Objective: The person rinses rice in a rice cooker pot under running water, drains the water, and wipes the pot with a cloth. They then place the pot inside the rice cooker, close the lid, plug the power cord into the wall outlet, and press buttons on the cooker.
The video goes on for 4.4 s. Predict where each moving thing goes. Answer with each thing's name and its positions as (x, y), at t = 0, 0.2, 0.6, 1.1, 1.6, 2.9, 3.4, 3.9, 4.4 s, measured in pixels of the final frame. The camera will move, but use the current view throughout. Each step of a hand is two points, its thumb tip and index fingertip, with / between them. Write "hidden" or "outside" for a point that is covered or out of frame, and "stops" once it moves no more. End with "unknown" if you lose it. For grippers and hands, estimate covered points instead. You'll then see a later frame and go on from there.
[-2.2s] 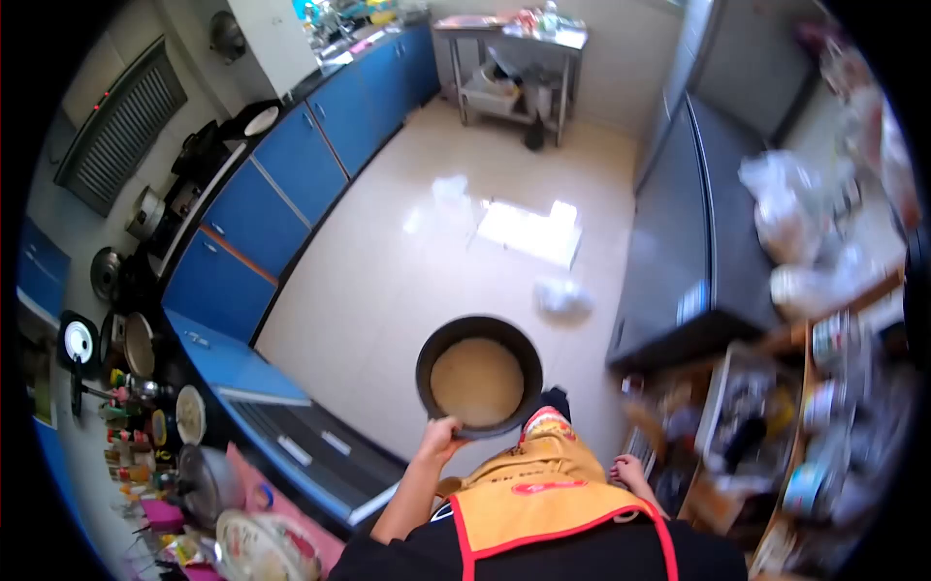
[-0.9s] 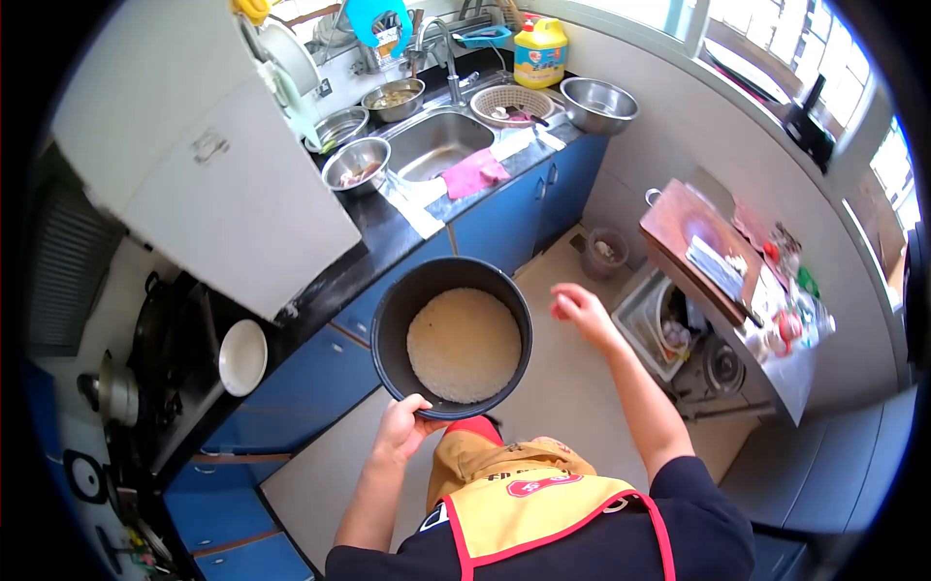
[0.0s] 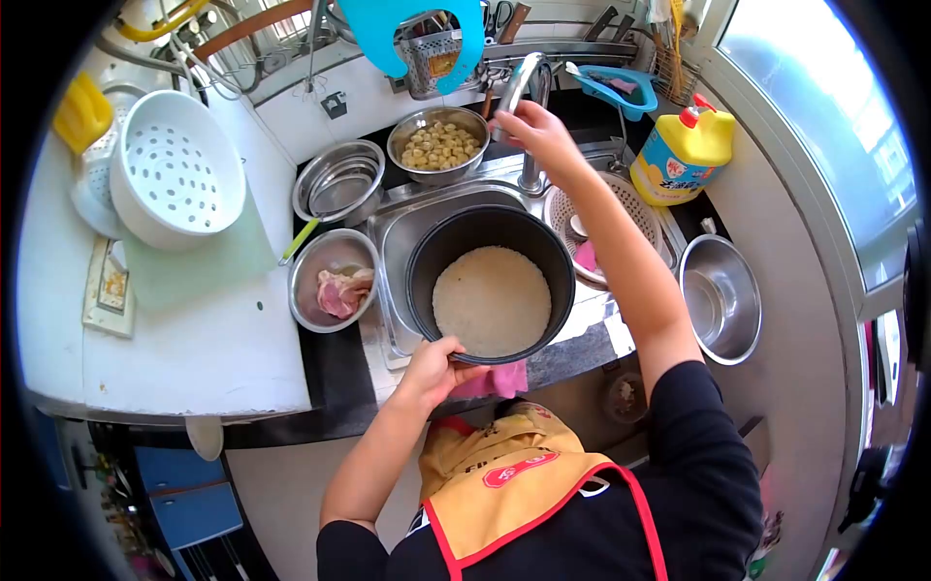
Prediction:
black rice cooker pot with rice: (490, 285) (520, 278) (546, 286) (546, 286) (546, 287) (551, 282) stops
chrome gooseneck faucet: (525, 99) (561, 106) (567, 101) (552, 111) stops
left hand: (460, 345)/(475, 343) (491, 332)/(503, 331) (519, 337)/(528, 339) (516, 328)/(495, 314) (510, 331)/(492, 307) (503, 310)/(492, 269) stops
right hand: (500, 115)/(497, 118) (565, 131)/(554, 135) (586, 125)/(564, 124) (566, 164)/(568, 164) (573, 162)/(571, 160) (599, 243)/(599, 230) (601, 244)/(602, 232) unknown

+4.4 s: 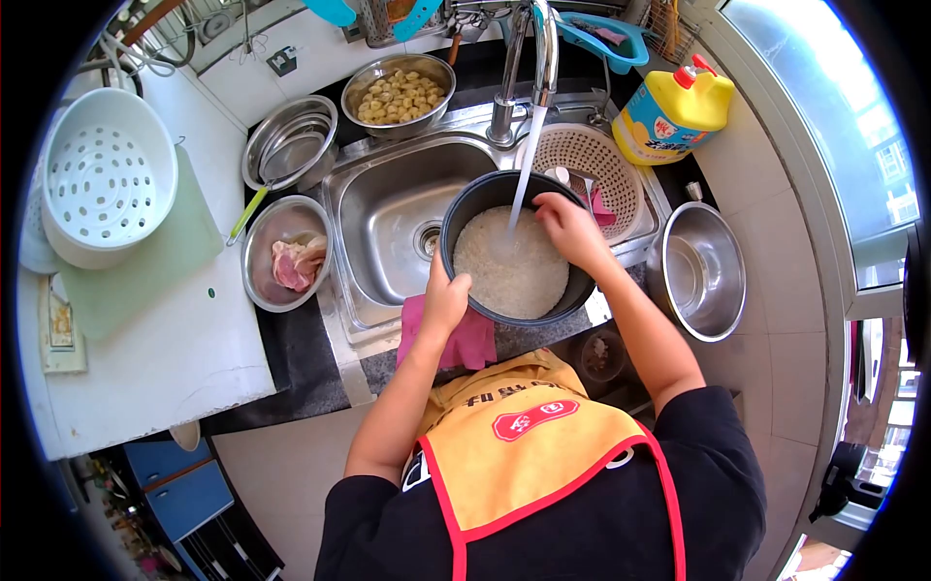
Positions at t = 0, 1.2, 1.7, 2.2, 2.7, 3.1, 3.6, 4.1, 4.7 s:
right hand: (548, 213)/(543, 201) (500, 277)/(480, 263) (513, 274)/(499, 270) (527, 293)/(521, 295) (492, 291)/(482, 289) (528, 277)/(514, 255) (482, 292)/(478, 285) (530, 283)/(519, 265) (472, 279)/(462, 268)

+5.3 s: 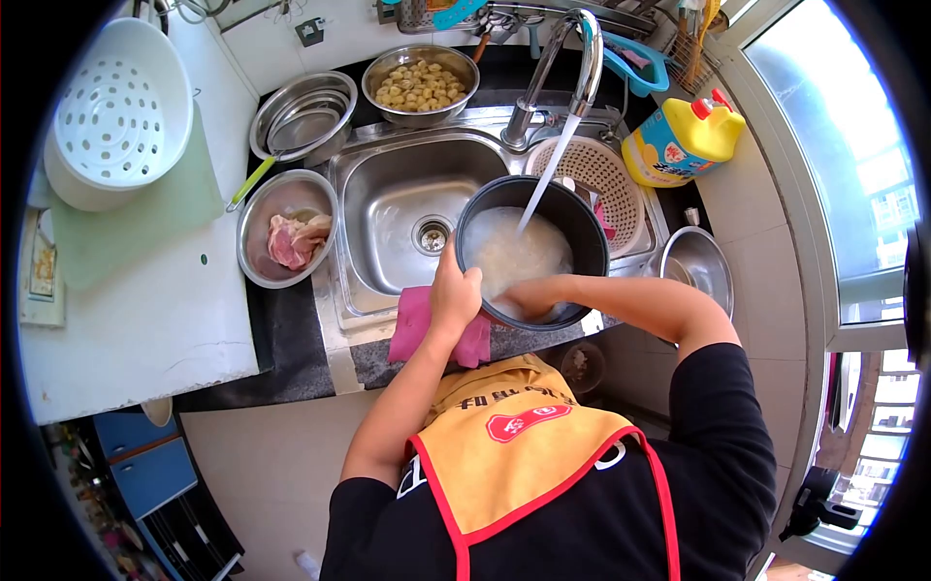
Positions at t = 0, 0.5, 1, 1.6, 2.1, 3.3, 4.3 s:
right hand: (513, 312)/(506, 309) (501, 275)/(485, 254) (501, 311)/(491, 303) (539, 289)/(526, 271) (479, 277)/(465, 266) (531, 277)/(519, 263) (532, 276)/(520, 267)

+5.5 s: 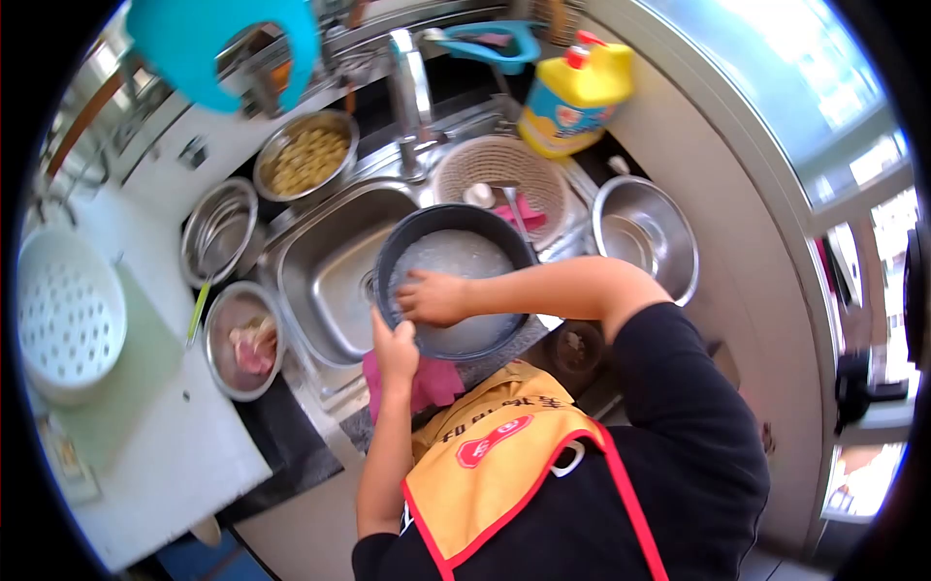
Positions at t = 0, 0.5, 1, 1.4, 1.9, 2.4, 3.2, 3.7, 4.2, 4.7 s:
right hand: (425, 317)/(413, 315) (471, 309)/(461, 292) (434, 345)/(419, 339) (422, 304)/(415, 297) (483, 326)/(471, 310) (411, 310)/(405, 296) (461, 340)/(459, 338) (430, 292)/(428, 283) (471, 331)/(463, 325) (419, 297)/(410, 291)

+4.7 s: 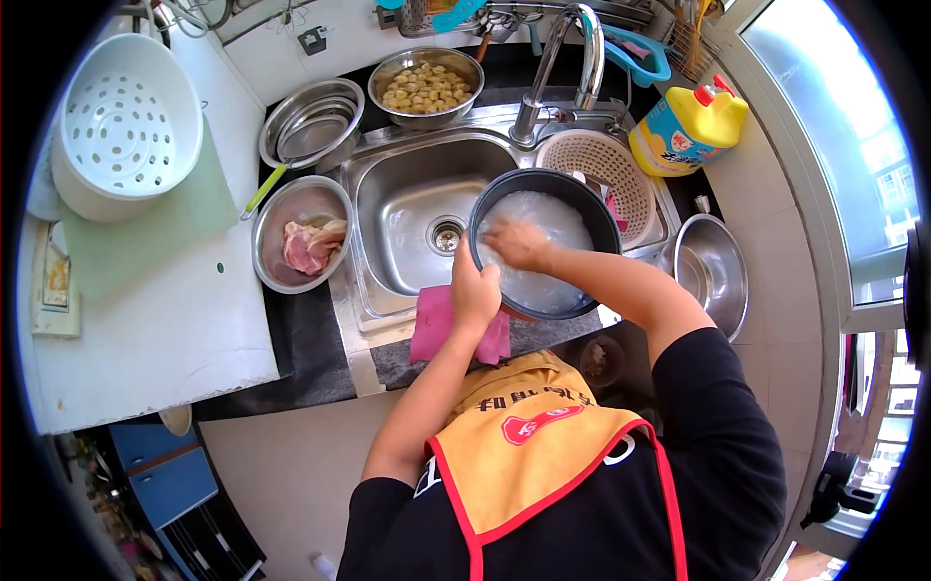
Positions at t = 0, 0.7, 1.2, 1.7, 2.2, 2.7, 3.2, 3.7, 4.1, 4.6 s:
right hand: (500, 252)/(491, 244) (511, 302)/(496, 288) (530, 257)/(533, 251) (517, 305)/(504, 300) (527, 254)/(526, 242) (516, 307)/(503, 302) (530, 259)/(530, 249) (513, 298)/(506, 297) (519, 257)/(516, 249) (539, 305)/(523, 303)

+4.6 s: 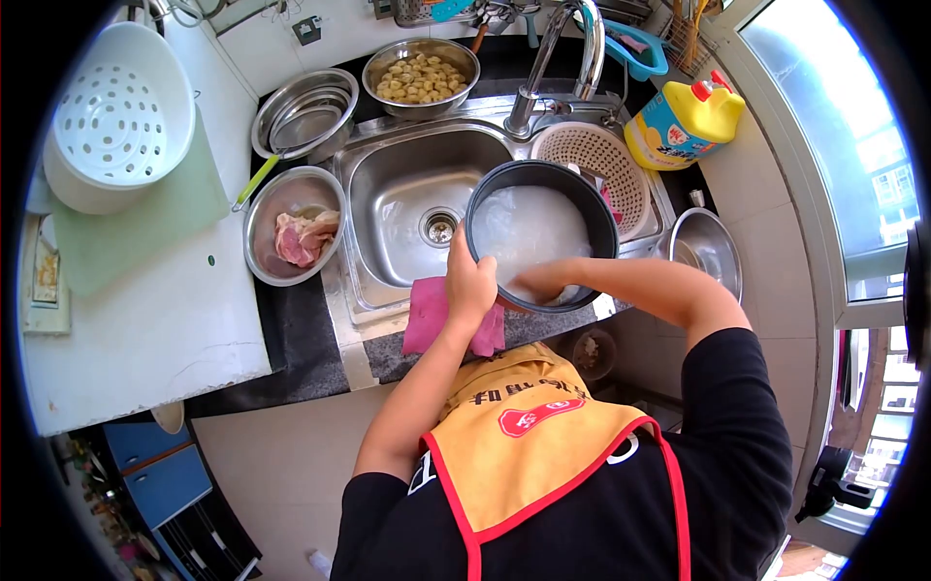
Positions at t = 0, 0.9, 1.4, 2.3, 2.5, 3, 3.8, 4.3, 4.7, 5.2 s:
right hand: (533, 297)/(517, 295) (539, 294)/(528, 284) (514, 242)/(510, 234) (504, 250)/(501, 241) (530, 257)/(527, 242) (498, 288)/(489, 277) (540, 295)/(527, 287) (495, 244)/(487, 231) (547, 277)/(539, 260) (515, 261)/(499, 255)

